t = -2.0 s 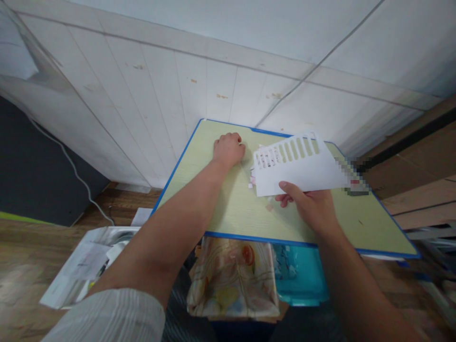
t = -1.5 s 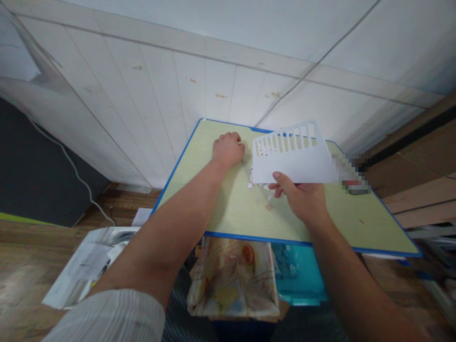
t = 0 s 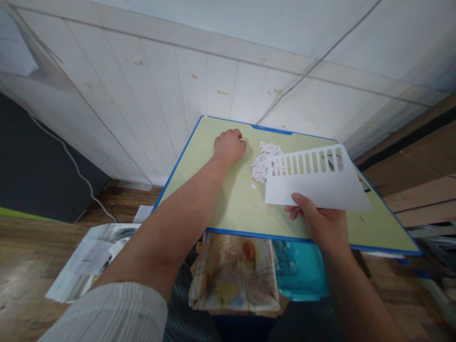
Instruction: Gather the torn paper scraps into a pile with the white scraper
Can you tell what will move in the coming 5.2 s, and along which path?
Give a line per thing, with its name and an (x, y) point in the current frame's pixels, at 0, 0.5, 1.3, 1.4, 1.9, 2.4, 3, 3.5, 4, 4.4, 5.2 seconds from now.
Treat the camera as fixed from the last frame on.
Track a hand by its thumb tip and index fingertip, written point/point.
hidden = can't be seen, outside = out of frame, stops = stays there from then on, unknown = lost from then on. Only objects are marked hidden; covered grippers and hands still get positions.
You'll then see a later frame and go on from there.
white slotted plastic scraper: (313, 180) (322, 189) (316, 192) (318, 191) (314, 194) (311, 204) (307, 187) (308, 190) (296, 197) (303, 194) (314, 212)
left hand: (239, 142)/(241, 139) (237, 141)/(239, 138) (213, 159)/(212, 154) (216, 157)/(215, 151) (214, 154)/(215, 151) (214, 153)/(214, 152) (214, 153)/(214, 151) (214, 153)/(215, 151) (214, 153)/(215, 151) (214, 153)/(215, 151) (210, 152)/(214, 150)
right hand: (292, 194)/(293, 205) (303, 203)/(300, 214) (301, 205)/(297, 210) (300, 206)/(297, 212) (294, 212)/(290, 217) (295, 218)/(292, 227) (289, 205)/(285, 209) (290, 207)/(285, 210) (285, 215)/(282, 218) (289, 210)/(287, 212) (300, 219)/(307, 225)

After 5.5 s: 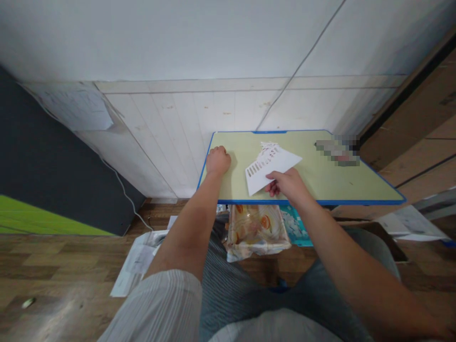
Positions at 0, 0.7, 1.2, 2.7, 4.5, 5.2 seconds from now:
white slotted plastic scraper: (271, 168) (320, 164) (337, 141) (321, 158) (328, 166) (327, 167)
left hand: (223, 155)/(226, 154) (224, 155)/(226, 154) (224, 155)/(226, 154) (235, 144)/(237, 141) stops
right hand: (268, 178)/(268, 179) (315, 174)/(317, 174) (325, 152)/(330, 152) (306, 170)/(313, 183) (316, 178)/(322, 180) (315, 178)/(320, 180)

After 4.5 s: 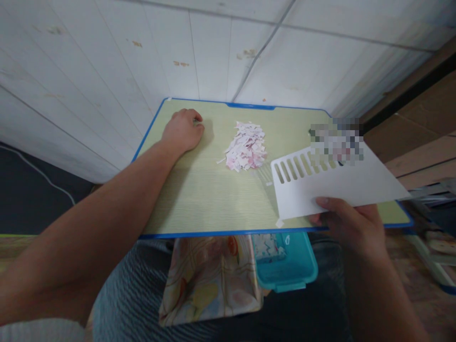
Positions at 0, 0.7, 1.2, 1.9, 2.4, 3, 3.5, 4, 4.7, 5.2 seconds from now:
white slotted plastic scraper: (331, 181) (329, 182) (330, 182) (325, 186) (335, 166) (320, 181) (321, 180) (317, 172) (283, 113) (256, 123)
right hand: (311, 198)/(317, 199) (309, 198)/(314, 198) (312, 197)/(319, 197) (310, 199)/(319, 209) (308, 179)/(312, 188) (307, 195)/(315, 200) (308, 196)/(316, 203) (306, 187)/(314, 195) (280, 120)/(284, 119) (260, 128)/(266, 126)

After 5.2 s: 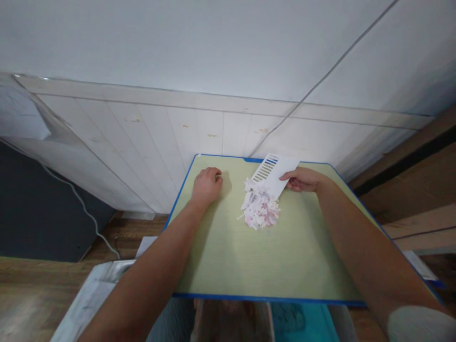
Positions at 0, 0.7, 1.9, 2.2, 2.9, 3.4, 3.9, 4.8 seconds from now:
white slotted plastic scraper: (272, 177) (277, 183) (269, 185) (282, 179) (289, 179) (312, 172) (279, 185) (257, 179)
pile of torn paper scraps: (260, 204) (257, 208) (256, 214) (257, 207) (258, 206) (260, 204) (249, 206) (260, 213)
left hand: (217, 178)/(220, 175) (214, 176)/(220, 173) (213, 174)/(218, 171) (214, 174)/(219, 171) (215, 173)/(220, 171) (215, 173)/(219, 171) (213, 173)/(218, 170) (208, 167)/(210, 163)
right hand: (276, 182)/(280, 180) (279, 193)/(288, 199) (263, 200)/(271, 206) (269, 195)/(277, 201) (280, 193)/(288, 200) (299, 185)/(305, 193) (271, 197)/(276, 200) (250, 192)/(251, 196)

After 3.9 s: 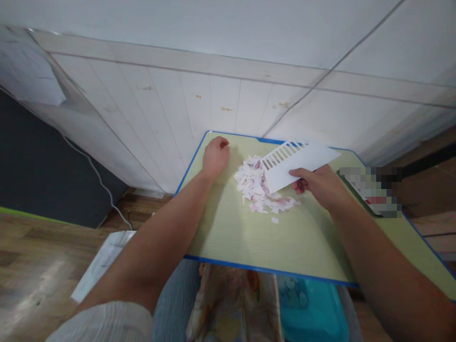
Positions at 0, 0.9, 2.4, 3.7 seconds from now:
white slotted plastic scraper: (294, 162) (271, 154) (328, 204) (358, 224)
pile of torn paper scraps: (258, 185) (270, 193) (262, 183) (262, 183)
left hand: (223, 149)/(227, 146) (217, 143)/(220, 139) (220, 143)/(223, 139) (221, 150)/(223, 146)
right hand: (284, 175)/(289, 179) (262, 168)/(263, 172) (307, 218)/(308, 234) (337, 242)/(350, 254)

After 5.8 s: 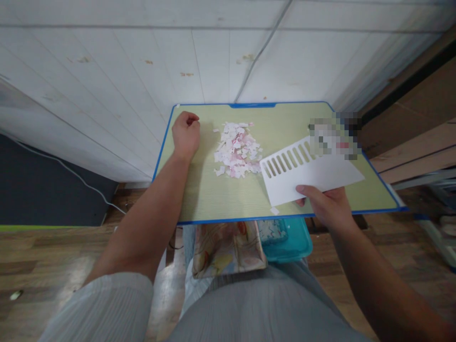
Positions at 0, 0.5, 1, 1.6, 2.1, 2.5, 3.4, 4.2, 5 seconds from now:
white slotted plastic scraper: (308, 171) (316, 167) (312, 145) (327, 154) (325, 155) (327, 156) (320, 156) (331, 154) (335, 155)
right hand: (292, 187)/(304, 193) (299, 180)/(306, 186) (292, 163)/(292, 173) (306, 173)/(303, 182) (303, 170)/(303, 185) (305, 172)/(302, 184) (298, 169)/(300, 179) (305, 170)/(305, 183) (313, 172)/(313, 181)

